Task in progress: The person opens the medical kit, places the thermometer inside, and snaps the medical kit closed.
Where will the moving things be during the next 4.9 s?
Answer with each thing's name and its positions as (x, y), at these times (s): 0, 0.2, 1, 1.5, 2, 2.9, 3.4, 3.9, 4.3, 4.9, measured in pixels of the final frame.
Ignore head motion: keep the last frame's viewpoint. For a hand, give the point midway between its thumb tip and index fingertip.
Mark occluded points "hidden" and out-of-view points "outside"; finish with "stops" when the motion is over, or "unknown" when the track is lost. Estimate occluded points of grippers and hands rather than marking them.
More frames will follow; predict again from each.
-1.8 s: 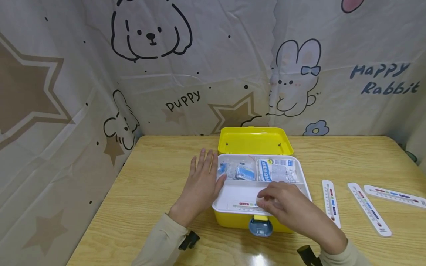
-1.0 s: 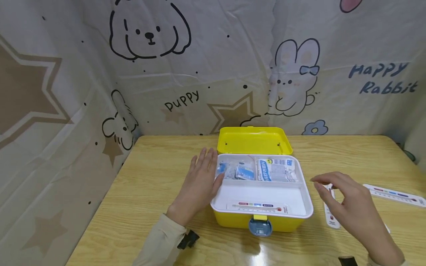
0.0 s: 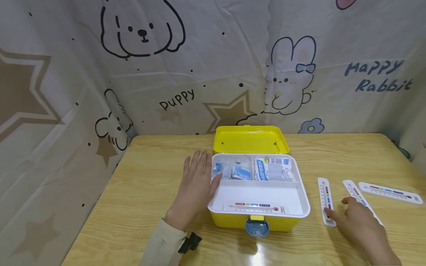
white thermometer: (326, 202) (325, 201) (321, 189) (319, 187) (320, 185) (322, 180) (322, 176) stops
right hand: (330, 203) (324, 206) (325, 198) (324, 196) (325, 191) (328, 188) (328, 184) stops

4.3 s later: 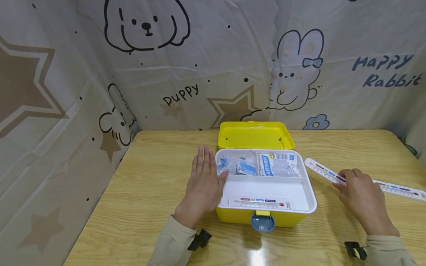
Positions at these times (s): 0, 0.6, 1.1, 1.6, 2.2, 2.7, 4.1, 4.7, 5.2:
white thermometer: (329, 173) (330, 173) (333, 170) (328, 162) (306, 162) (285, 171) (265, 196) (261, 199) (261, 199)
right hand: (332, 179) (334, 179) (339, 175) (334, 168) (315, 165) (293, 174) (271, 195) (265, 198) (265, 198)

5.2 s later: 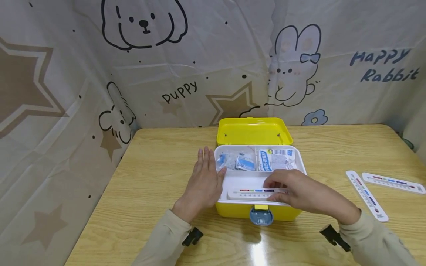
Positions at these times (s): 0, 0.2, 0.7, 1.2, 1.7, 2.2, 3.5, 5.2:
right hand: (263, 193) (263, 193) (261, 193) (261, 193) (263, 192) (283, 178) (364, 200) unknown

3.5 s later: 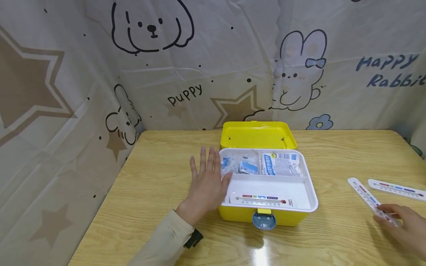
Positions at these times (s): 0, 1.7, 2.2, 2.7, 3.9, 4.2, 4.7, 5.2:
white thermometer: (371, 201) hidden hidden hidden (361, 199) (360, 193) (360, 187) (354, 182)

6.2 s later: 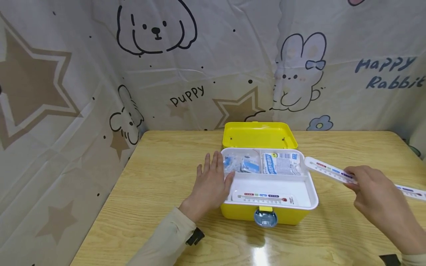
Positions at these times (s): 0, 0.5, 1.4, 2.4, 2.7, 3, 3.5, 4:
white thermometer: (335, 173) (316, 170) (284, 173) (264, 185) stops
right hand: (343, 177) (323, 173) (292, 175) (271, 184) (269, 184) stops

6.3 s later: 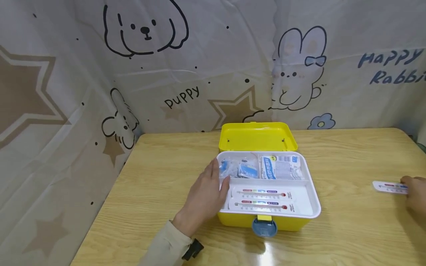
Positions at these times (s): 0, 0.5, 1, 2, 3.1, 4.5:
white thermometer: hidden hidden (386, 183) (330, 167) (284, 180) (260, 193)

